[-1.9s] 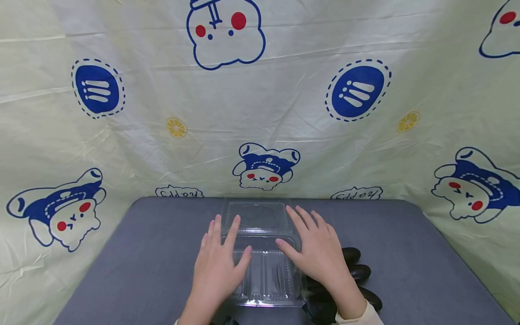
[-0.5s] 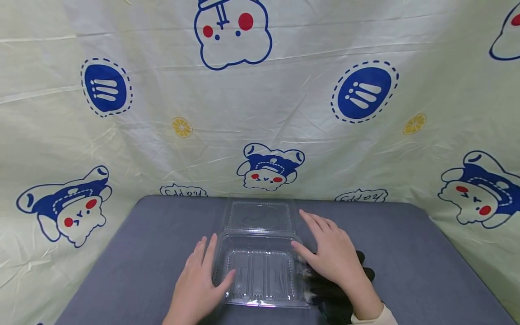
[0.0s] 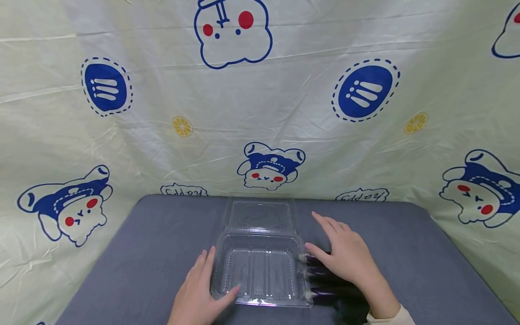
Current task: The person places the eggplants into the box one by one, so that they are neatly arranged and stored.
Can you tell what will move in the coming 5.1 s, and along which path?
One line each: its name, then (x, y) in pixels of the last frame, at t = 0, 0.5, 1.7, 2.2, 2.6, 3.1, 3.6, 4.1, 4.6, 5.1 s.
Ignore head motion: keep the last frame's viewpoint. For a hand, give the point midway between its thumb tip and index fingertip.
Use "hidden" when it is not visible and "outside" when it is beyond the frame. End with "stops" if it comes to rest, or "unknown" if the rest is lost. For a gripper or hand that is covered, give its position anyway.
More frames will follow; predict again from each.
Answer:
purple eggplant: (325, 259) (325, 259) (326, 257) (327, 254) (328, 255) (329, 253) (331, 250) (341, 241) (320, 234) (288, 238)
left hand: (236, 263) (237, 272) stops
right hand: (317, 228) (330, 231) (332, 248) (332, 247) (332, 248) (331, 252) (333, 248) (344, 238) (325, 231) (293, 233)

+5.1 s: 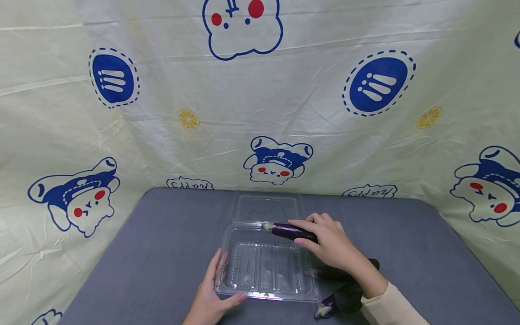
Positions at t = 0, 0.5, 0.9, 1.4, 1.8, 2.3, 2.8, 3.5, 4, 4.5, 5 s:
purple eggplant: (297, 234) (278, 238) (272, 243) (269, 253) stops
right hand: (300, 229) (283, 235) (277, 241) (272, 249) (270, 250) (271, 251) (272, 249) (287, 238) (312, 236) (331, 248) (340, 262)

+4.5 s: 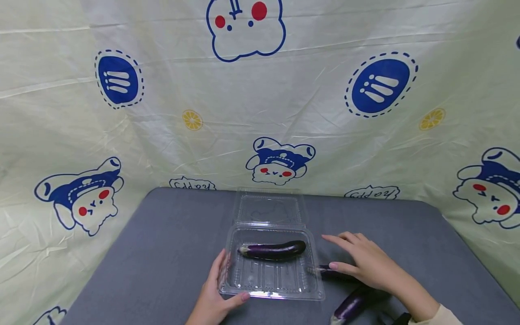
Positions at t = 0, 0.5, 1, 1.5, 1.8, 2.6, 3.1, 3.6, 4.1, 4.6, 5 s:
purple eggplant: (340, 274) (349, 273) (349, 272) (349, 269) (348, 265) (346, 240) (330, 229) (306, 232) (286, 246) (275, 256) (272, 262)
right hand: (332, 249) (341, 262) (343, 264) (342, 264) (342, 262) (345, 236) (329, 225) (306, 230) (285, 242) (274, 253) (270, 260)

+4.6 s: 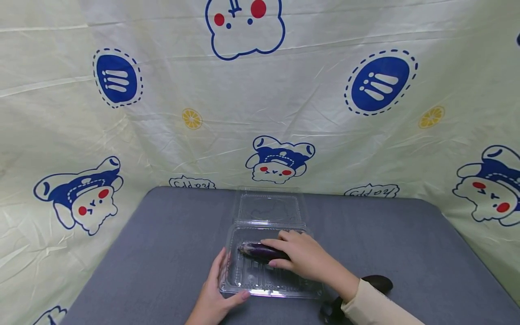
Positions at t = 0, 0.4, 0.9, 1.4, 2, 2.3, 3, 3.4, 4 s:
purple eggplant: (275, 255) (273, 260) (271, 265) stops
purple eggplant: (370, 284) (370, 284) (370, 284) (370, 284) (370, 284) (370, 284) (370, 284) (358, 298) (358, 291)
right hand: (274, 251) (270, 258) (270, 264) (269, 266) (277, 257) (291, 255) (341, 290) (348, 295) (353, 288)

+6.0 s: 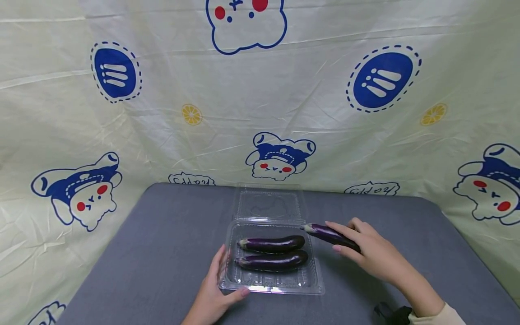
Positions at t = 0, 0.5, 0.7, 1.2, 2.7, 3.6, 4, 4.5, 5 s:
purple eggplant: (338, 237) (293, 244) (282, 251) (273, 264) (274, 275) stops
left hand: (246, 263) (246, 263) (246, 263) (245, 262) (246, 262) (246, 262) (245, 261) (233, 236) (234, 217)
right hand: (336, 234) (297, 243) (285, 249) (273, 265) (269, 273) (272, 264) (292, 241) (315, 215) (317, 211)

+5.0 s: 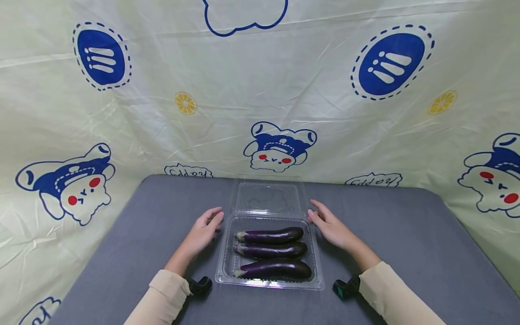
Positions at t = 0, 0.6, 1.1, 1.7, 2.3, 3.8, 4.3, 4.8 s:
clear plastic clamshell box: (269, 246) (269, 246) (269, 244) (269, 246) (269, 251) (268, 258) (269, 256) (269, 253)
left hand: (233, 210) (244, 203) (242, 200) (237, 205) (233, 212) (233, 260) stops
right hand: (317, 204) (315, 202) (314, 199) (317, 208) (321, 221) (327, 258) stops

